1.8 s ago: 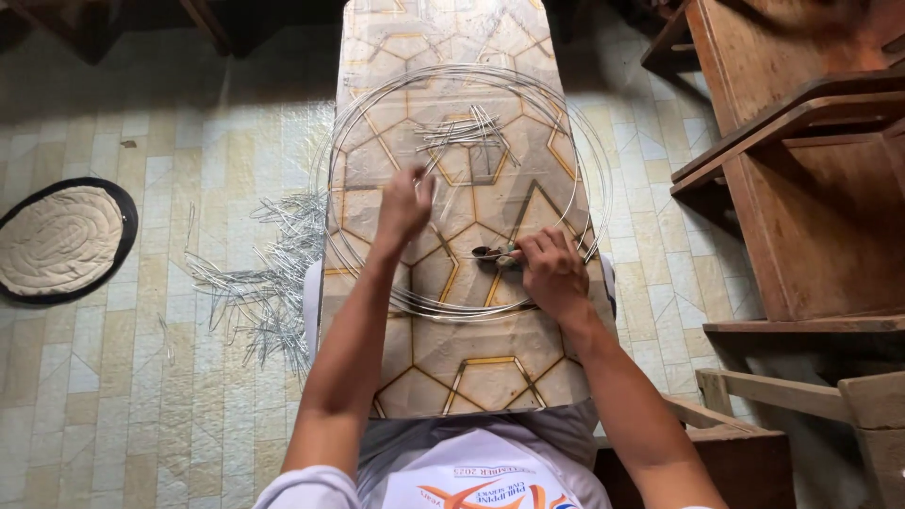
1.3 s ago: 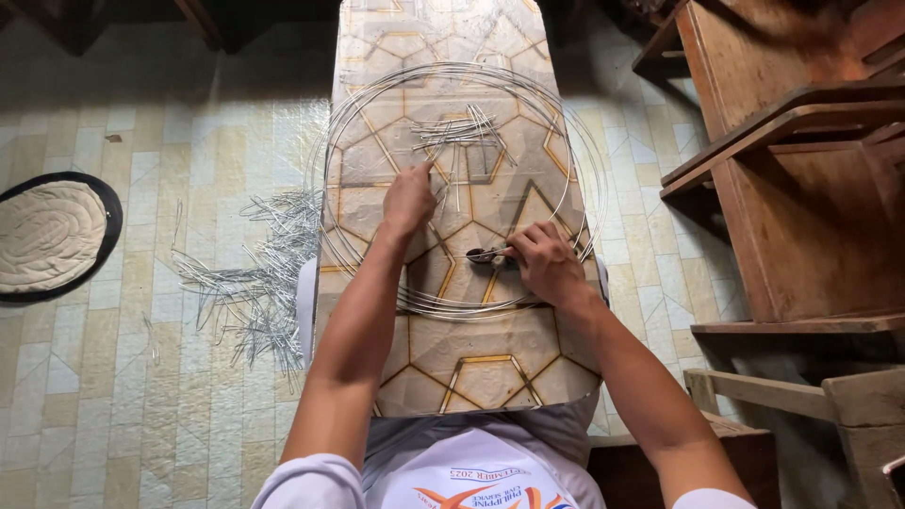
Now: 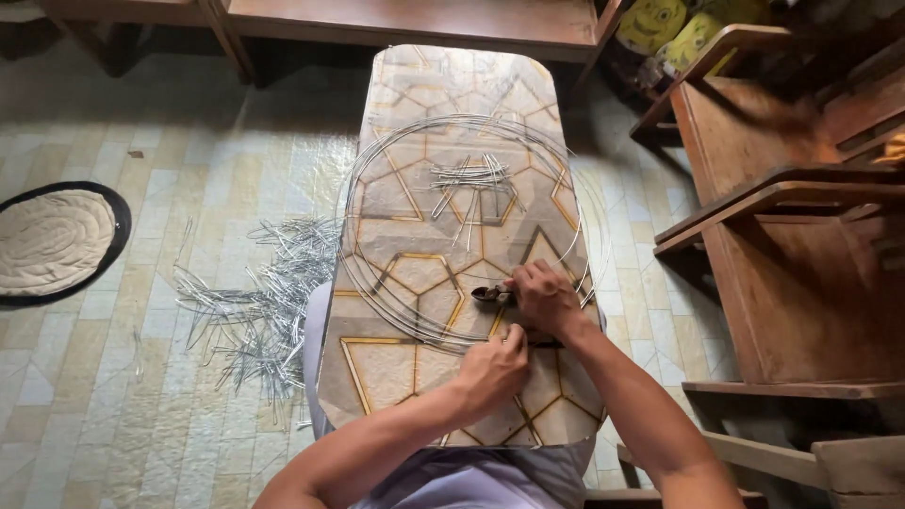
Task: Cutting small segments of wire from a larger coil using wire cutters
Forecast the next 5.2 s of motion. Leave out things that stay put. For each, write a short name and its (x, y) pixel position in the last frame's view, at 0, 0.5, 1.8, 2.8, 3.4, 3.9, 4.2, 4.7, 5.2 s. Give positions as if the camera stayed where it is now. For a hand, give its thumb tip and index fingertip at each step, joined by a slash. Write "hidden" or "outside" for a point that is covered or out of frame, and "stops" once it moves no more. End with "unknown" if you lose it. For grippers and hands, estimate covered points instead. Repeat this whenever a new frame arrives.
green-handled wire cutters: (509, 296) (504, 308) (475, 340) stops
large coil of silver wire: (470, 232) (472, 245) (469, 259) (473, 254) (467, 247) stops
short silver wire segment: hidden hidden hidden hidden (388, 234) (440, 257) (450, 271) (470, 268) (472, 266)
left hand: (515, 358)/(521, 339) (486, 377)/(491, 370) (339, 227)/(352, 227) (394, 215)/(409, 206) (375, 223)/(386, 215) (430, 239)/(430, 229) (430, 244)/(433, 232) (452, 251)/(451, 238) (454, 250)/(454, 242)
right hand: (507, 281)/(517, 280) (504, 292)/(515, 296) (475, 331)/(487, 335) (489, 293)/(496, 302) (493, 274)/(499, 276) (498, 267)/(499, 263) (497, 274)/(496, 268) (492, 273)/(491, 268) (490, 273)/(488, 268)

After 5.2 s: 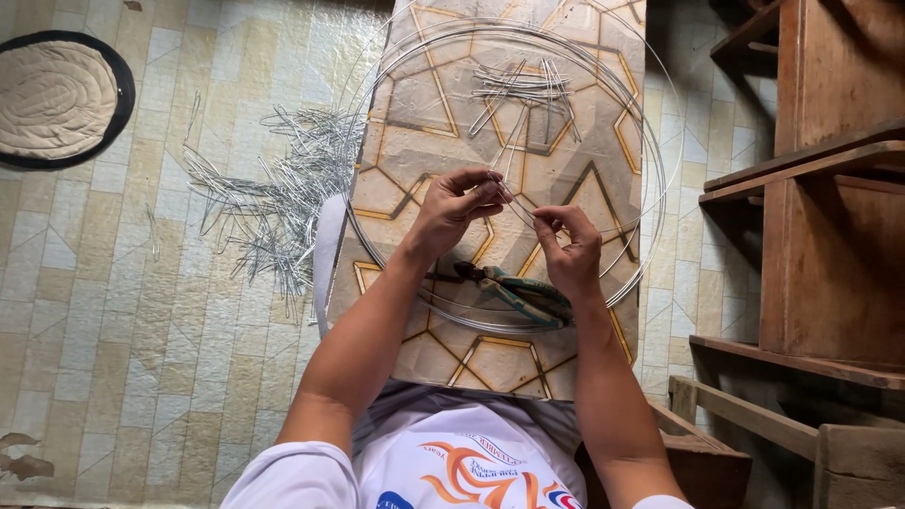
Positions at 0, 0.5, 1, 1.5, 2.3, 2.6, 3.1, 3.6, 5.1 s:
short silver wire segment: (516, 206) (515, 202) (510, 196) (504, 197) (485, 191) (498, 176) (492, 189) (489, 179) (503, 198)
left hand: (497, 185)/(499, 174) (495, 185)/(498, 173) (486, 177)/(490, 165) (483, 178)/(494, 175) (438, 155)/(449, 168) (483, 171)/(492, 179) (530, 229)/(530, 216) (525, 214)/(523, 204) (526, 211)/(535, 208)
right hand: (536, 218)/(535, 212) (535, 217)/(534, 212) (528, 218)/(527, 207) (525, 226)/(520, 222) (517, 223)/(516, 217) (528, 218)/(528, 216) (530, 225)/(530, 220) (539, 217)/(540, 205) (541, 210)/(536, 211)

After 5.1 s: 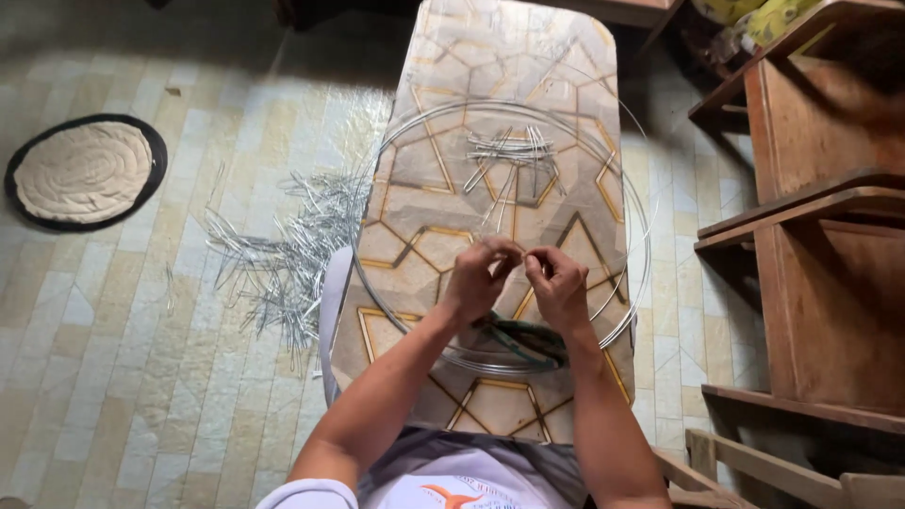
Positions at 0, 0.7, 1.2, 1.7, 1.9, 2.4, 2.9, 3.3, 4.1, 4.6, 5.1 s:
large coil of silver wire: (502, 235) (500, 227) (506, 228) (514, 236) (514, 236) (505, 230) (492, 238) (486, 247) (494, 246) stops
short silver wire segment: (489, 245) (490, 269) (509, 269) stops
short silver wire segment: (496, 201) (496, 201) (496, 201) (489, 178) (496, 198) (485, 247) (475, 252) stops
left hand: (515, 258)/(522, 254) (472, 270)/(478, 261) (511, 231)/(489, 216) (492, 189)/(492, 189) (508, 192)/(506, 194) (516, 262)/(523, 248) (513, 255)/(521, 251) (514, 259)/(515, 251) (525, 273)/(528, 268) (524, 266)/(518, 265) (526, 271)/(515, 272)
right hand: (529, 257)/(525, 258) (551, 250)/(548, 249) (549, 249)/(550, 247) (553, 250)/(553, 249) (556, 250)/(555, 249) (529, 257)/(529, 254) (525, 259)/(536, 244) (509, 265)/(593, 244) (518, 262)/(592, 246) (532, 255)/(572, 250) (531, 257)/(553, 250)

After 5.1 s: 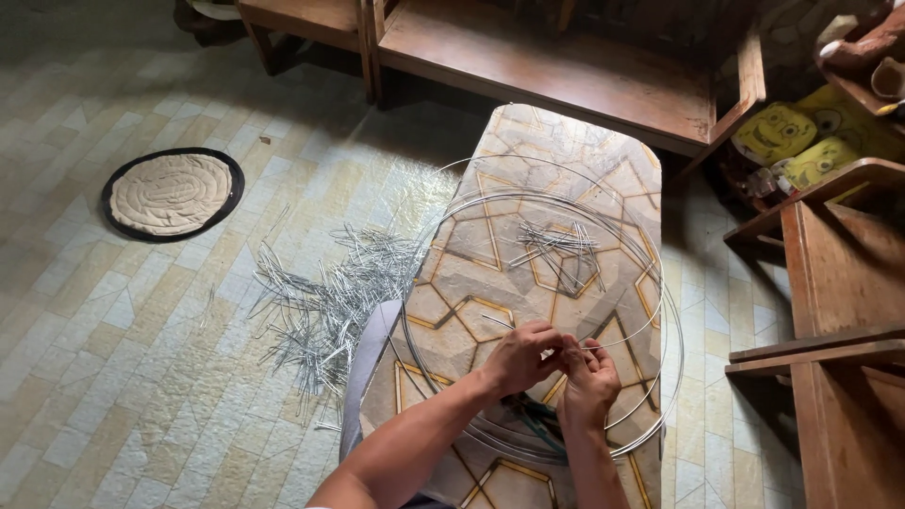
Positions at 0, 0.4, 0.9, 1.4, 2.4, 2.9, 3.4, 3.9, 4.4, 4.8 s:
left hand: (567, 354)/(556, 353) (565, 353)/(555, 354) (564, 353)/(556, 354) (561, 346)/(565, 343) (556, 349)/(556, 347) (559, 346)/(563, 346) (543, 331)/(545, 331) (554, 348)/(564, 347) (552, 346)/(550, 343) (544, 339)/(536, 340)
right hand: (570, 342)/(591, 340) (572, 341)/(586, 341) (576, 338)/(582, 344) (573, 339)/(580, 346) (565, 338)/(573, 343) (567, 340)/(572, 347) (617, 339)/(614, 346) (580, 341)/(584, 346) (580, 340)/(581, 341) (556, 362)/(571, 352)

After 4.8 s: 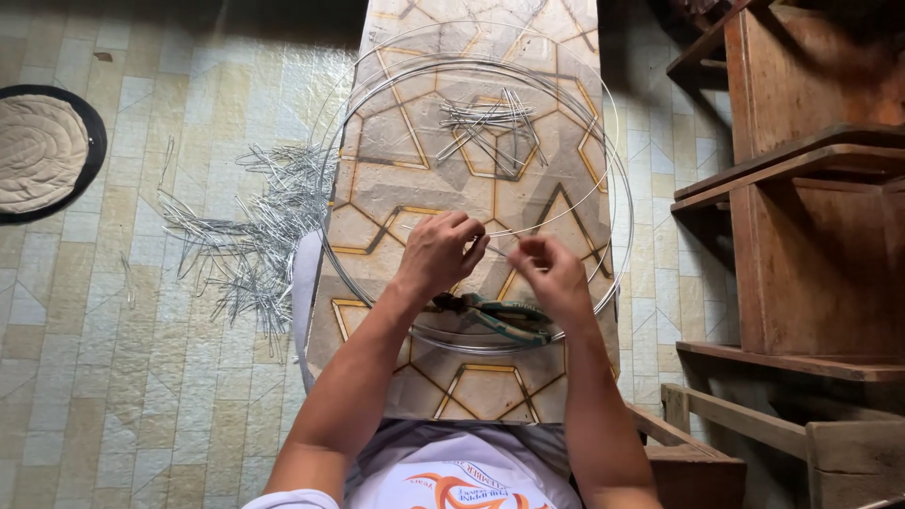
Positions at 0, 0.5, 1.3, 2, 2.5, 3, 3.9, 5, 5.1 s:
green-handled wire cutters: (491, 314) (497, 310) (532, 285) (526, 283) (529, 282) (530, 281) (547, 287) (532, 286) (533, 284)
large coil of silver wire: (475, 205) (472, 202) (470, 185) stops
right hand: (504, 258)/(518, 242) (502, 330)/(512, 320) (530, 288)/(526, 305) (528, 284)/(525, 301) (529, 282)/(528, 301) (521, 289)/(523, 294) (518, 325)/(539, 311) (508, 309)/(527, 322) (509, 310)/(526, 322)

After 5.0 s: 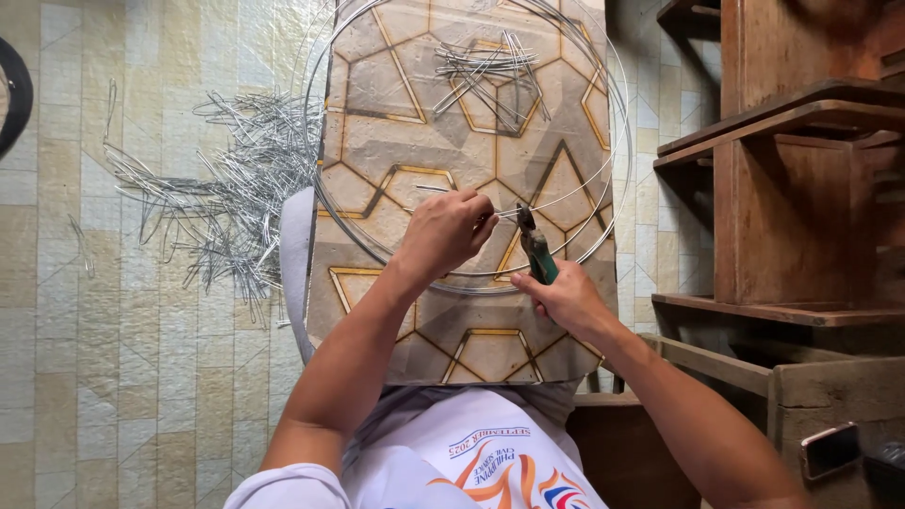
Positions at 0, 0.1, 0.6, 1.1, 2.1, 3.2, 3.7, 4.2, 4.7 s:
green-handled wire cutters: (536, 252) (537, 250) (540, 260) (541, 266) (535, 257) (542, 253) (529, 274) (525, 257) (547, 259)
large coil of silver wire: (468, 141) (468, 141) (471, 149) (472, 153) (480, 137) (489, 130) (485, 138) stops
short silver wire segment: (467, 199) (468, 198) (467, 203) (465, 205) (467, 201) (470, 197) (460, 174) (482, 159) (479, 153)
left hand: (494, 221)/(481, 220) (495, 221)/(482, 220) (501, 226)/(494, 222) (505, 225)/(494, 229) (503, 230)/(492, 232) (450, 177)/(460, 159) (452, 183)/(450, 179) (447, 164)/(445, 162) (444, 161)/(444, 161)
right hand: (513, 276)/(532, 288) (514, 277)/(531, 289) (529, 276)/(532, 288) (517, 290)/(529, 294) (515, 278)/(536, 309) (522, 267)/(534, 295) (516, 289)/(530, 281) (525, 280)/(545, 252) (550, 284)/(560, 245)

